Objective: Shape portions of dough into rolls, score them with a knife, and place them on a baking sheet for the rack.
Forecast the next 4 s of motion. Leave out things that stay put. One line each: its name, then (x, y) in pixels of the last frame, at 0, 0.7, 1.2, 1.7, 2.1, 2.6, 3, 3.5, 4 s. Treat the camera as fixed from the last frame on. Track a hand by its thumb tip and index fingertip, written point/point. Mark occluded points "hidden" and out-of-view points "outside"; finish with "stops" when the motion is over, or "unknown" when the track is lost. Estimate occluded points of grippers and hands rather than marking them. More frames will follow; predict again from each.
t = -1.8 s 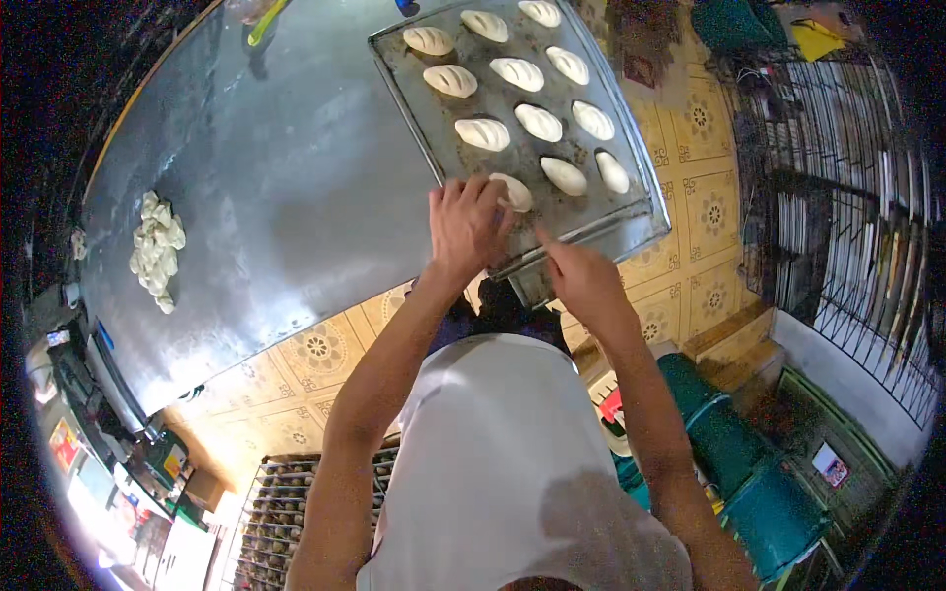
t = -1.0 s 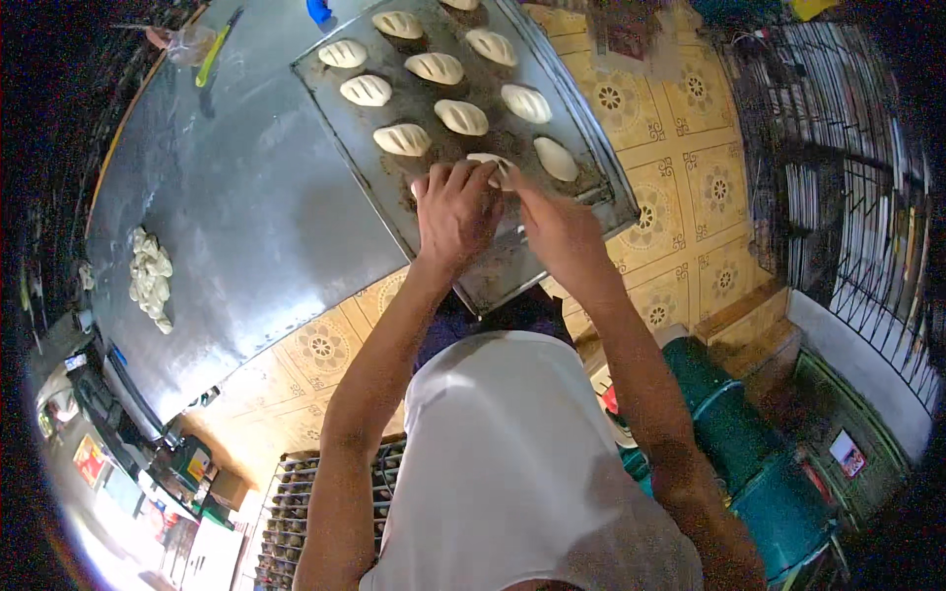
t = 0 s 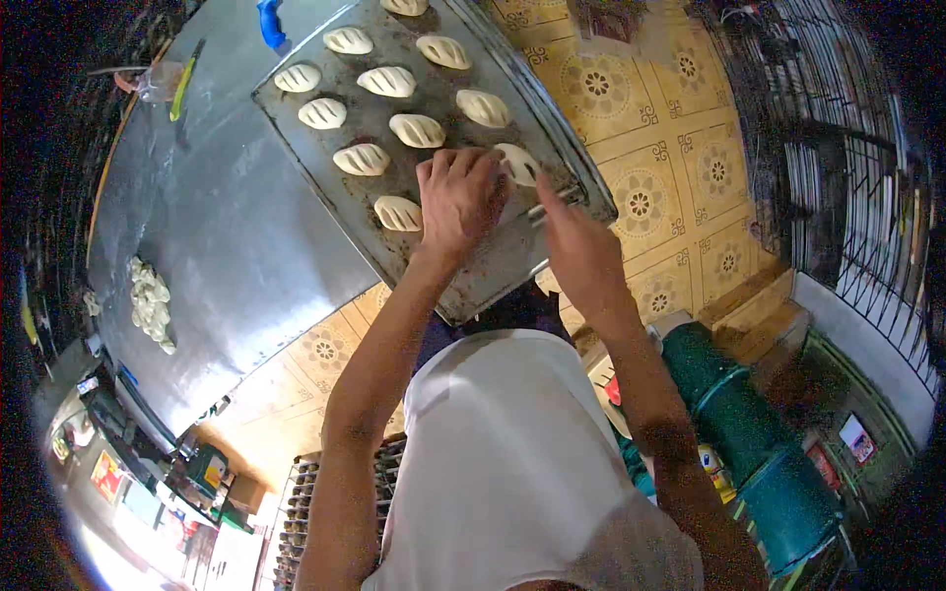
metal baking tray of scored rolls: (418, 148) (418, 148) (420, 123) (411, 105) (306, 154) (239, 383) (295, 539) outside outside
red-handled utility knife: (540, 180) (593, 222) (577, 150) (575, 98) (473, 25) (189, 128) (204, 161) (218, 189) (277, 115)
left hand: (503, 182)/(500, 156) (491, 192)/(490, 155) (387, 255)/(381, 255) (366, 247)/(370, 236) (367, 340)/(346, 319) (435, 386)/(385, 411) (455, 369)/(426, 440) (437, 558)/(493, 589) outside/(541, 590)
right hand: (552, 223)/(545, 174) (590, 236)/(596, 199) (566, 161)/(575, 139) (549, 68)/(542, 61) (428, 23)/(427, 3) (134, 180)/(145, 198) (182, 195)/(186, 196) (208, 218)/(207, 216) (263, 141)/(263, 140)

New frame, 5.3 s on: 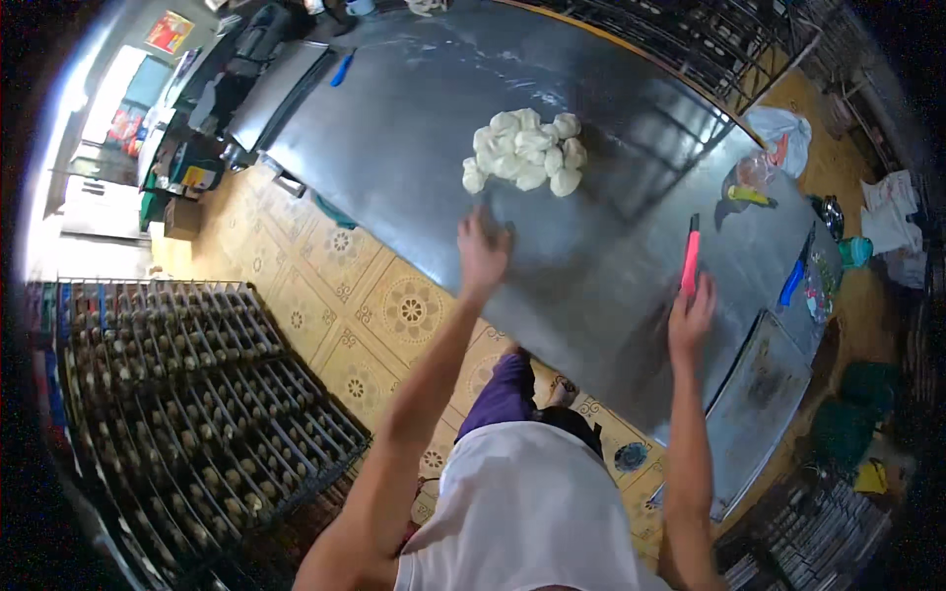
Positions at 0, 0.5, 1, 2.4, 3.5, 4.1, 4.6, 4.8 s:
red-handled utility knife: (690, 260) (696, 233) stops
dough portion: hidden hidden (583, 319) (662, 384) (694, 340) (708, 323) (715, 309) (698, 324)
dough portion: hidden (496, 164) (549, 335) (536, 294) (576, 263) (595, 244) (614, 236) (592, 258)
left hand: (501, 228)/(482, 204) (487, 182)/(490, 158) (550, 342)/(560, 330) (569, 294)/(568, 280) (599, 268)/(593, 252) (621, 252)/(618, 235) (642, 233)/(638, 218) (619, 267)/(615, 250)
right hand: (683, 291)/(702, 271) (651, 324)/(669, 307) (582, 331)/(591, 315) (666, 372)/(670, 366) (685, 335)/(691, 330) (701, 309)/(708, 305) (717, 284)/(723, 280) (692, 306)/(698, 302)

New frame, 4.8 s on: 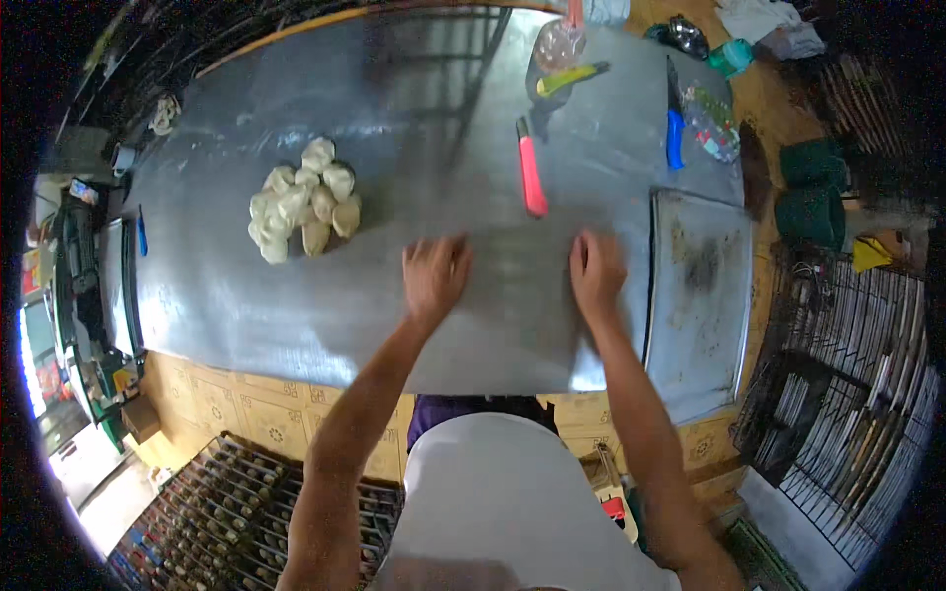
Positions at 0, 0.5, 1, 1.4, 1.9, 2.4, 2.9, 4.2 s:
dough portion: (596, 256) (600, 244) (589, 258) (692, 219) (713, 224) (728, 241) stops
dough portion: (438, 263) (443, 264) (450, 275) (606, 247) (696, 225) stops
dough portion: hidden hidden hidden hidden hidden hidden (318, 208) (422, 328)
left hand: (472, 252)/(458, 236) (479, 253)/(471, 238) (448, 292)/(448, 260) (600, 252)/(592, 242) (686, 234)/(691, 218) (426, 236)/(404, 210) (340, 205)/(325, 194) (446, 318)/(438, 298)
right hand: (579, 240)/(584, 230) (585, 228)/(592, 220) (591, 266)/(600, 243) (691, 230)/(701, 214) (718, 241)/(727, 226) (578, 279)/(589, 252) (575, 276)/(586, 245) (580, 311)/(579, 297)

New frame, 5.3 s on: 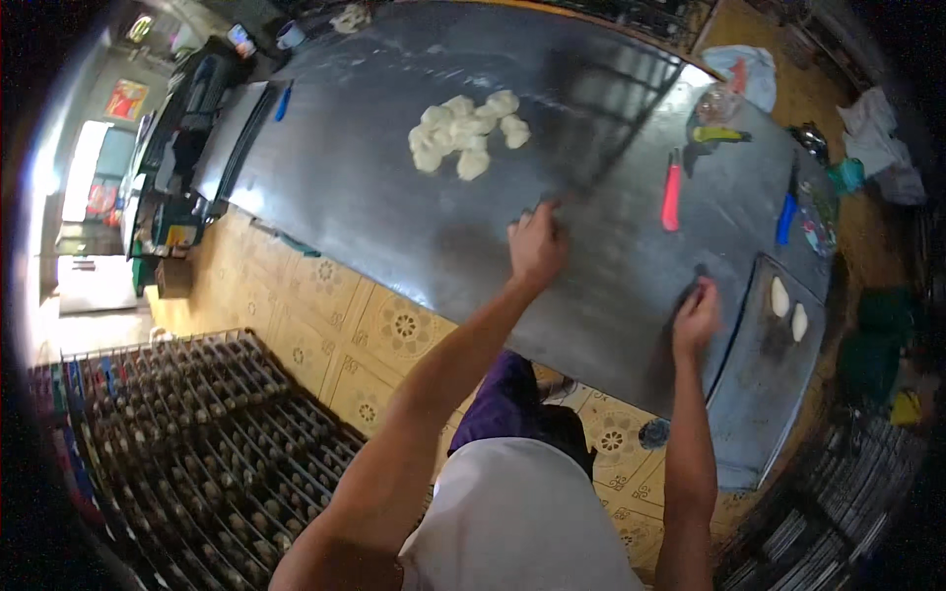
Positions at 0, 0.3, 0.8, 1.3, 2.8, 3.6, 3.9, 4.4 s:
dough portion: (800, 322) (800, 322) (800, 322) (800, 322) (800, 322) (790, 312) stops
dough portion: (701, 300) (719, 293) (710, 282) (703, 286) (687, 295) (813, 335) stops
dough portion: (540, 233) (543, 207) (563, 205) (569, 228) (578, 247) (720, 336) (748, 335) (763, 333)
left hand: (560, 225)/(557, 208) (579, 205)/(571, 188) (592, 209)/(581, 192) (594, 227)/(589, 210) (569, 255)/(584, 236) (718, 340)/(709, 321) (745, 330)/(739, 325) (635, 307)/(628, 281)
right hand: (699, 300)/(706, 288) (714, 281)/(720, 271) (704, 280)/(709, 271) (698, 273)/(702, 265) (682, 300)/(703, 285) (792, 325)/(803, 315) (793, 327)/(810, 319) (753, 348)/(766, 337)

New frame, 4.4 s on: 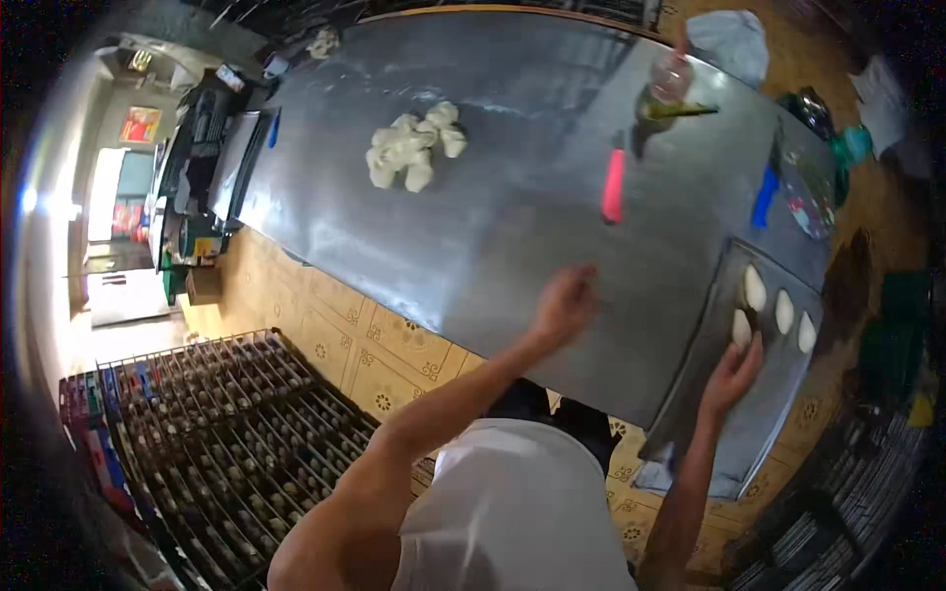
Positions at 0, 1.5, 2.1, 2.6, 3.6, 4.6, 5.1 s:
dough portion: hidden (633, 329) (638, 349) (640, 306) (632, 324) (651, 284) (658, 264)
dough portion: hidden (493, 266) (465, 275) (465, 241) (461, 261) (485, 231) (498, 215)
left hand: (592, 300)/(587, 272) (514, 267)/(506, 243) (487, 282)/(488, 259) (488, 233)/(485, 217) (478, 241)/(471, 220) (500, 211)/(496, 195) (522, 185)/(517, 170)
right hand: (730, 346)/(748, 333) (630, 312)/(640, 297) (633, 324)/(640, 312) (632, 293)/(637, 282) (620, 311)/(624, 302) (639, 263)/(643, 263) (653, 236)/(655, 237)

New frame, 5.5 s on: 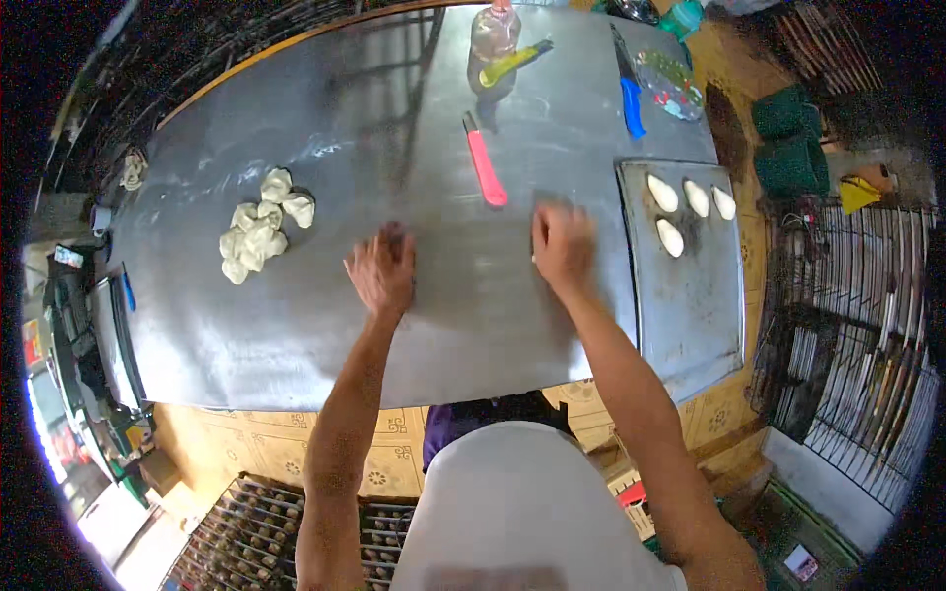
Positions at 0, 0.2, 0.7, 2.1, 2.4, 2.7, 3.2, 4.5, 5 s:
dough portion: (556, 241) (551, 240) (545, 244) (726, 245) stops
dough portion: (386, 266) (387, 274) (393, 284) (700, 243) stops
dough portion: hidden hidden hidden hidden hidden (292, 244) (565, 331) (578, 315) (584, 275)
dough portion: hidden hidden hidden hidden hidden (263, 255) (375, 400) (378, 345) (365, 305)
left hand: (407, 243)/(395, 233) (411, 251)/(399, 238) (412, 272)/(404, 248) (642, 308)/(645, 289) (353, 258)/(307, 252) (303, 254)/(273, 235) (398, 394)/(383, 371) (403, 324)/(397, 306) (381, 286)/(368, 270)
right hand: (539, 216)/(541, 211) (536, 222)/(539, 216) (539, 230)/(549, 216) (674, 300)/(676, 280) (542, 268)/(549, 240) (539, 267)/(546, 236) (563, 335)/(567, 328) (565, 294)/(563, 282) (572, 261)/(572, 247)

